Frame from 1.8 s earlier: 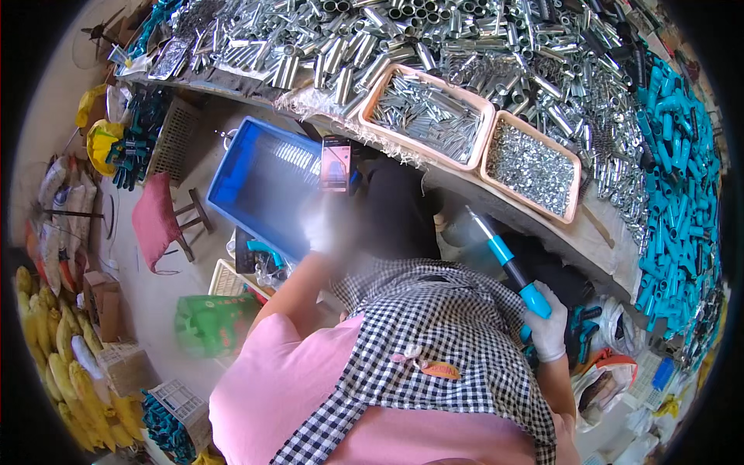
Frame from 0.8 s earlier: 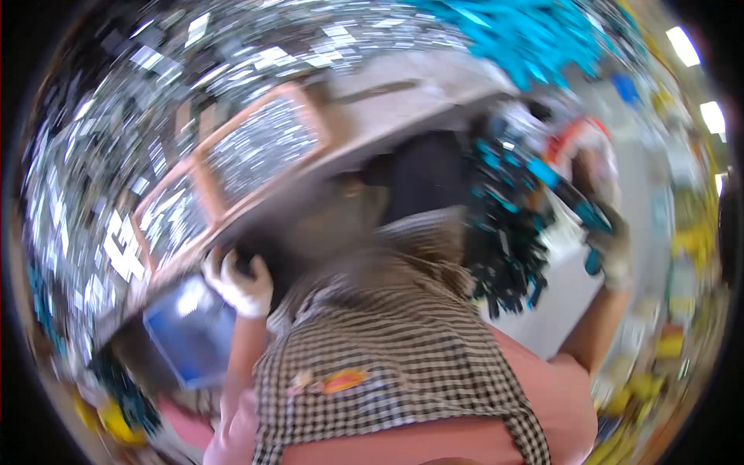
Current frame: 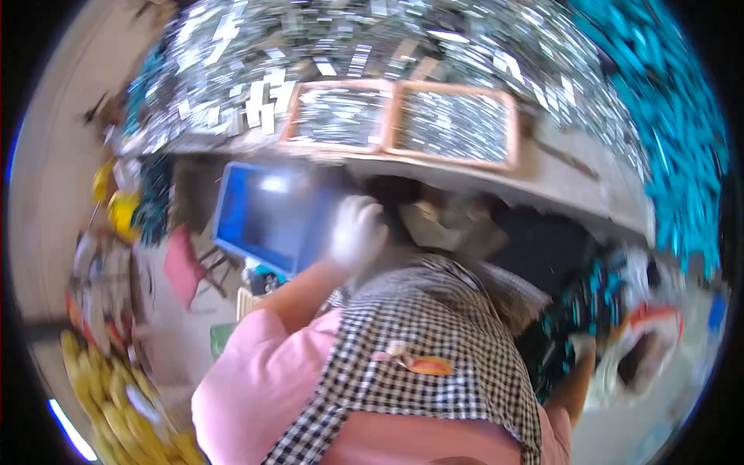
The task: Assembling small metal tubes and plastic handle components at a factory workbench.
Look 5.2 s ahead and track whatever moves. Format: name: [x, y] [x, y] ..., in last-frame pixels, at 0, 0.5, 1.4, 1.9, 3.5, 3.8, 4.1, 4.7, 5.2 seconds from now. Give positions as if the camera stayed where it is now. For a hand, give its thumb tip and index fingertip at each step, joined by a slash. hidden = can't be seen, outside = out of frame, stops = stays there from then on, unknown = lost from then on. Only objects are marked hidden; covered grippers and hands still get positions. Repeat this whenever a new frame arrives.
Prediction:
left hand: [379, 227]/[378, 209] [328, 244]/[323, 225] [333, 213]/[313, 198] [312, 207]/[289, 199] [313, 205]/[296, 199] [308, 208]/[296, 209] [308, 210]/[293, 209] [322, 169]/[310, 156] [395, 152]/[390, 135]
right hand: [566, 337]/[568, 336] [554, 334]/[556, 326] [572, 318]/[577, 321] [579, 256]/[580, 248] [524, 90]/[525, 71] [522, 96]/[522, 77] [523, 97]/[521, 78] [527, 83]/[527, 66] [485, 69]/[491, 71]

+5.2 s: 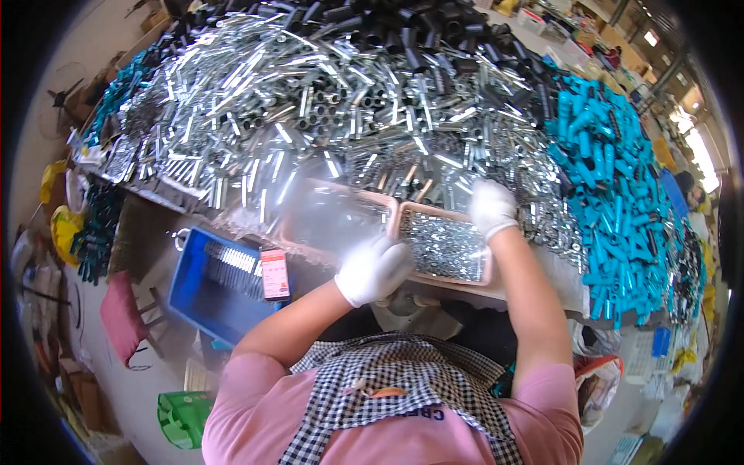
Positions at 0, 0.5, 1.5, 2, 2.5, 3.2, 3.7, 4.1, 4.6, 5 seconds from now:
shiny metal tube assembly: hidden [355, 122] [435, 297] [505, 309] [492, 282] [467, 298] [433, 341] [416, 336] [418, 321] [414, 320]
left hand: [405, 266]/[405, 253] [367, 129]/[354, 116] [437, 307]/[470, 278] [438, 137]/[436, 131] [448, 149]/[448, 119] [440, 309]/[444, 285] [430, 358]/[423, 338] [411, 355]/[399, 337] [294, 273]/[269, 255] [293, 267]/[269, 250]
right hand: [475, 195]/[478, 196] [532, 194]/[512, 198] [424, 310]/[428, 285] [489, 314]/[496, 296] [500, 285]/[488, 281] [475, 312]/[482, 301] [435, 343]/[433, 319] [400, 347]/[409, 313] [417, 338]/[424, 321] [414, 336]/[421, 320]

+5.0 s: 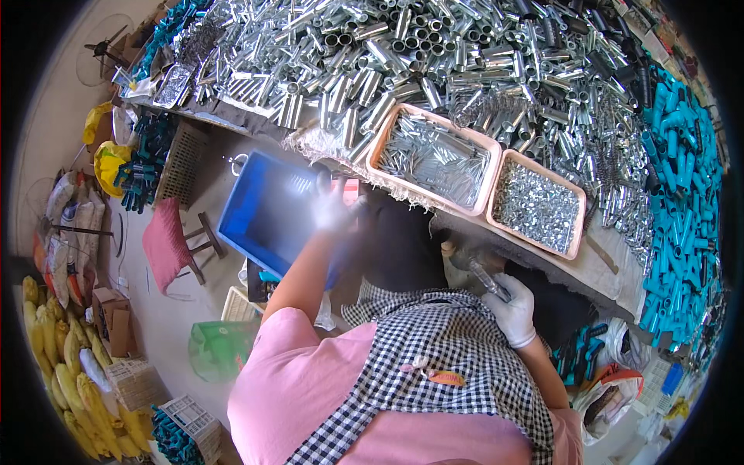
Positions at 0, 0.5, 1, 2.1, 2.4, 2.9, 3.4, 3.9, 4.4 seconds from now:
shiny metal tube assembly: [488, 281] [489, 280] [480, 280] [485, 287] [483, 285] [473, 286] [495, 294] [518, 300] [559, 317]
thin metal rod: hidden hidden hidden hidden hidden [388, 237] [457, 257] [493, 267] hidden
left hand: [365, 200]/[341, 179] [335, 221]/[321, 213] [323, 221]/[310, 215] [316, 195]/[316, 198] [300, 194]/[296, 193] [364, 219]/[365, 218] [449, 246]/[454, 244] [490, 261]/[495, 266] [582, 260]/[581, 244]
right hand: [484, 298]/[494, 283] [489, 294]/[492, 283] [479, 295]/[486, 281] [480, 301]/[491, 285] [478, 300]/[489, 283] [473, 301]/[481, 285] [494, 307]/[507, 294] [513, 315]/[526, 302] [551, 327]/[564, 315]

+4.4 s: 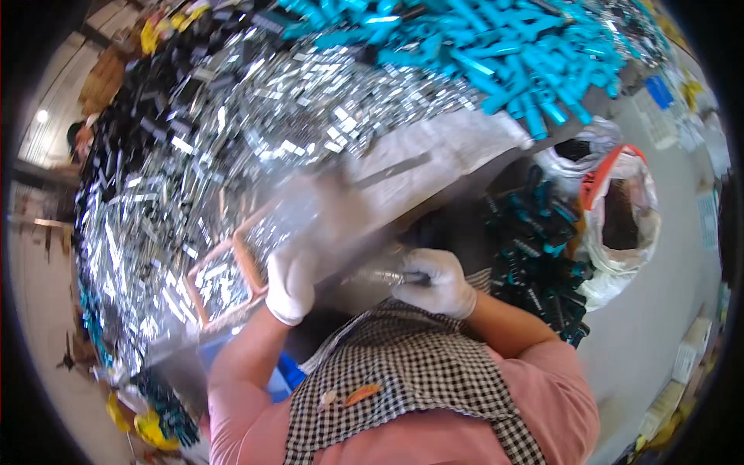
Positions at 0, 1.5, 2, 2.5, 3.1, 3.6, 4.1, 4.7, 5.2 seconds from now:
teal plastic housing: hidden [349, 334] [325, 313] [315, 315] [323, 326] [329, 336] [318, 317] stops
left hand: [310, 248]/[324, 221] [340, 350]/[330, 330] [251, 281]/[238, 269] [239, 287]/[240, 284] [334, 333]/[324, 332] [330, 351]/[312, 324] [286, 347]/[263, 346] stops
right hand: [397, 293]/[396, 271] [369, 354]/[356, 316] [337, 333]/[344, 316] [327, 330]/[333, 314] [341, 337]/[346, 317] [346, 344]/[323, 318] [341, 330]/[329, 305] [332, 333]/[321, 309] [336, 329]/[326, 303]

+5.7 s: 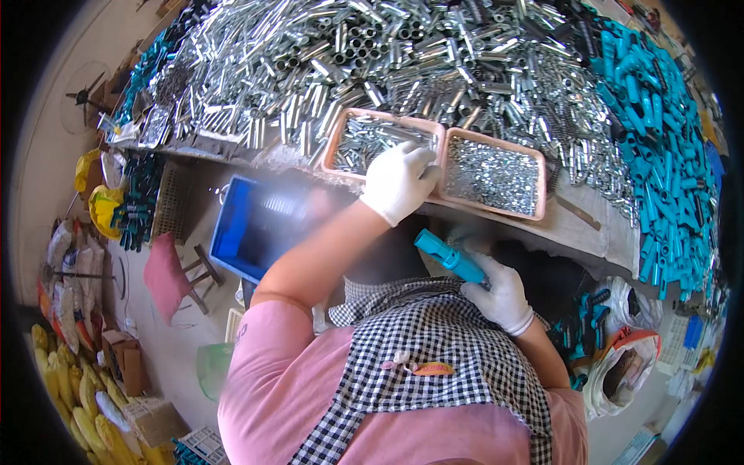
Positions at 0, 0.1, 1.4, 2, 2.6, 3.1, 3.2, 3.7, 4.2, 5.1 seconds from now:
shiny metal tube assembly: hidden hidden hidden hidden [525, 298] [503, 303] [498, 305] [491, 307] hidden hidden
teal plastic housing: [450, 257] [457, 260] [470, 267] [494, 260] [519, 240] [483, 265] [478, 267] [465, 275] [468, 283] [451, 245]
left hand: [436, 170]/[431, 160] [463, 170]/[456, 160] [452, 272]/[453, 254] [467, 241]/[482, 217] [490, 177]/[482, 175] [467, 268]/[469, 255] [461, 271]/[462, 258] [448, 275]/[448, 265] [450, 287]/[462, 256] [348, 233]/[319, 214]
right hand: [464, 289]/[473, 259] [469, 291]/[478, 261] [470, 283]/[477, 258] [494, 280]/[497, 237] [528, 263]/[522, 238] [499, 269]/[479, 252] [490, 271]/[472, 254] [479, 277]/[458, 263] [471, 306]/[466, 273] [459, 269]/[452, 242]

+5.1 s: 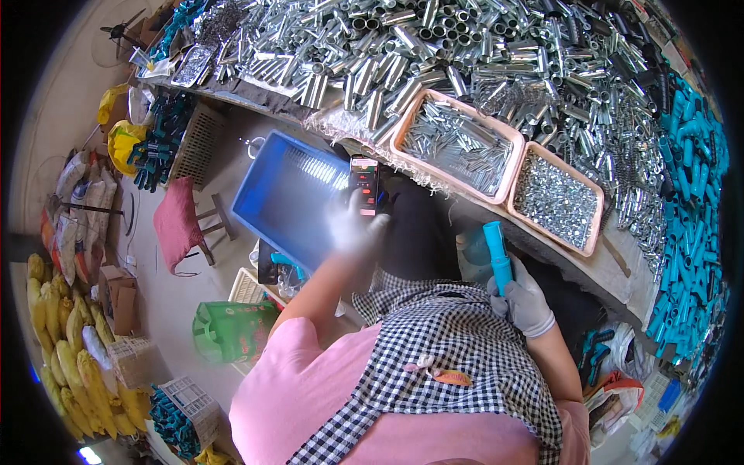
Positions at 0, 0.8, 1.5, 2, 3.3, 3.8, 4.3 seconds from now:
shiny metal tube assembly: hidden [512, 307] [547, 305] [558, 311] hidden hidden hidden
teal plastic housing: [499, 258] [496, 249] [554, 239] [569, 248] [493, 295] [498, 273] hidden
black plastic grip sleeve: hidden hidden hidden outside [522, 257] [514, 258] [501, 266]
left hand: [392, 219]/[364, 191] [340, 180]/[319, 167] [543, 35]/[507, 9] [551, 5]/outside [539, 270]/[539, 264] [515, 293]/[515, 280] [487, 276]/[481, 257]
right hand: [504, 285]/[497, 254] [514, 274]/[493, 245] [567, 271]/[546, 246] [571, 280]/[558, 250] [475, 316]/[471, 304] [528, 273]/[539, 219] [501, 278]/[508, 249]

